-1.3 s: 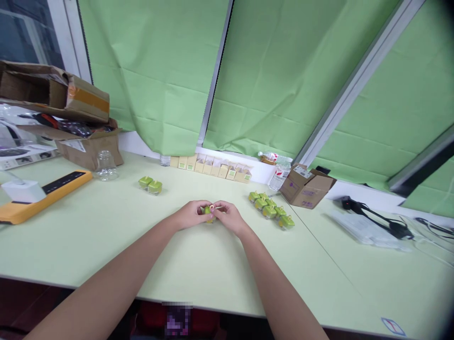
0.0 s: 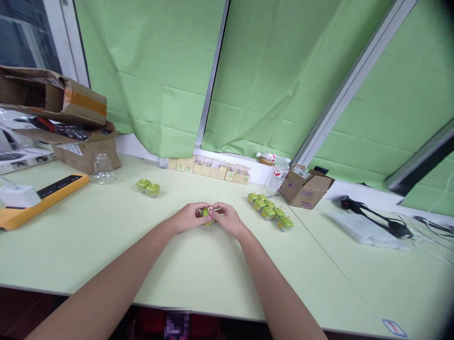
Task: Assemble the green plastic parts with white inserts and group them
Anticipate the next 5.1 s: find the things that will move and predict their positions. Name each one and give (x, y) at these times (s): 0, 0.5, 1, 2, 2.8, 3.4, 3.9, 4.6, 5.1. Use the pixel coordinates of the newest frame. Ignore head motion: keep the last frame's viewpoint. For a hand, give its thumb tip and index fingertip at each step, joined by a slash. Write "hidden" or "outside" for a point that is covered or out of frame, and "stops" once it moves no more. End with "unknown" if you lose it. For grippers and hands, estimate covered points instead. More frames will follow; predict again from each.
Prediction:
left hand: (213, 218)/(214, 214) (214, 218)/(214, 215) (214, 218)/(215, 214) (214, 217)/(214, 215) (214, 218)/(215, 215) (214, 218)/(216, 214) (213, 219)/(215, 216) (212, 220)/(213, 216) (210, 220)/(211, 204)

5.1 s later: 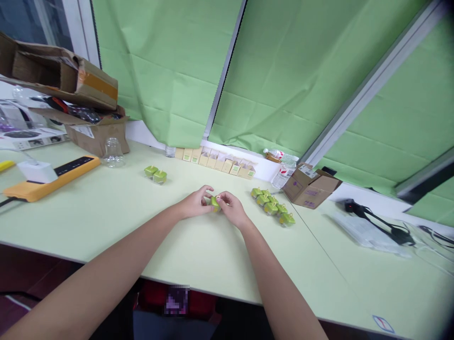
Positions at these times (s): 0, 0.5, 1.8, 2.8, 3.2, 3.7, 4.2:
small green-lidded container: (215, 203) (209, 204) hidden (146, 179) stops
green plastic lid: (270, 207) (270, 207) (270, 207) (228, 204) (209, 202) (231, 198) (219, 199)
small clear plastic cup: (270, 212) (270, 212) (270, 212) hidden hidden (199, 194) hidden
white plastic insert: hidden hidden hidden hidden hidden (230, 202) (218, 204)
left hand: (215, 210)/(216, 195) (215, 209)/(218, 201) (156, 185)/(150, 174) (209, 207)/(214, 198) (216, 211)/(221, 197) (204, 197)/(204, 190) (213, 205)/(225, 195)
right hand: (216, 199)/(217, 201) (213, 200)/(213, 201) (217, 203)/(216, 207) (269, 204)/(268, 205) (213, 199)/(211, 200) (234, 188)/(232, 195) (217, 199)/(216, 198)

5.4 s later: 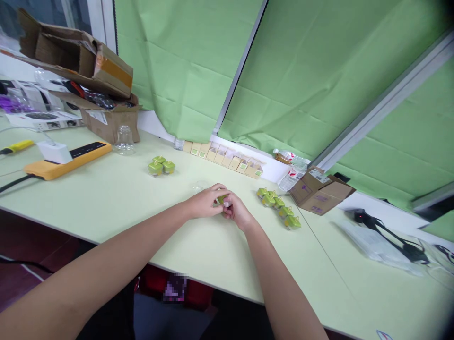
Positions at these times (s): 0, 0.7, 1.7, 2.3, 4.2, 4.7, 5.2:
left hand: (221, 206)/(235, 197) (225, 211)/(230, 198) (223, 207)/(220, 196) (223, 205)/(220, 195) unknown

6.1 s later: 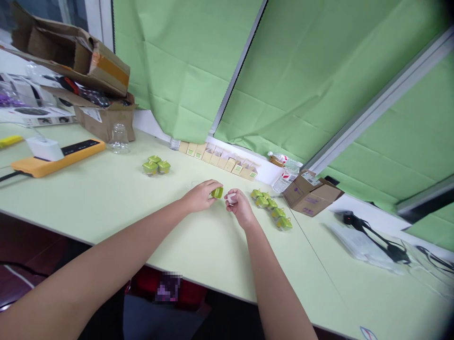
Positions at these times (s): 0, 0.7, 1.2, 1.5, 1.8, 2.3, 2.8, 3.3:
right hand: (231, 197)/(230, 194) (220, 199)/(219, 198) (220, 197)/(223, 198) (222, 197)/(225, 200) (223, 195)/(226, 197) (225, 199)/(226, 201) (223, 207)/(223, 208) (229, 195)/(232, 199)

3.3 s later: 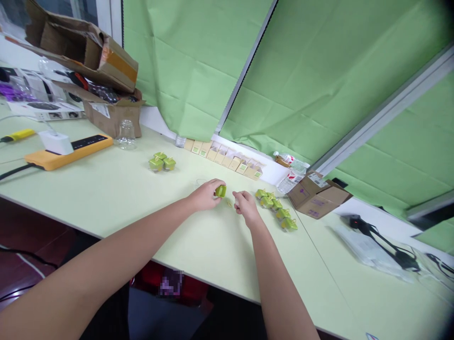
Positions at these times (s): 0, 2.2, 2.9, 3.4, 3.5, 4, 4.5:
green plastic lid: (221, 191) (225, 203) (222, 203) (222, 202) (222, 201) (222, 194) (223, 193)
white plastic insert: (236, 206) hidden (239, 200) (231, 201) stops
left hand: (220, 198)/(228, 187) (219, 206)/(233, 202) (221, 209)/(230, 200) (222, 210)/(226, 199) (221, 208)/(226, 200) (221, 199)/(228, 191) (220, 198)/(229, 193)
right hand: (235, 194)/(237, 198) (231, 202)/(226, 199) (232, 200)/(230, 199) (233, 192)/(237, 193) (230, 192)/(235, 192) (224, 194)/(227, 195) (224, 194)/(224, 194)

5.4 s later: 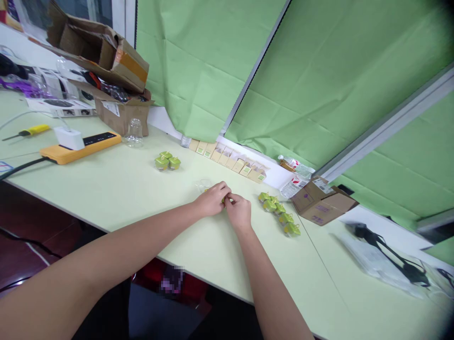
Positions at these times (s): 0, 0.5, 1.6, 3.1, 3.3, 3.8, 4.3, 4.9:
green plastic lid: (226, 199) (226, 200) (227, 195) (224, 196) (223, 197) (223, 197) (224, 197) (233, 194)
left hand: (222, 202)/(230, 198) (221, 201)/(231, 198) (225, 199)/(233, 194) (223, 199)/(231, 196) (224, 199)/(231, 196) (224, 199)/(231, 197) (224, 199)/(234, 195) (230, 201)/(240, 193)
right hand: (228, 199)/(223, 202) (228, 197)/(223, 201) (230, 192)/(233, 193) (227, 195)/(225, 195) (226, 195)/(224, 196) (226, 196)/(224, 196) (228, 194)/(224, 195) (231, 193)/(231, 192)

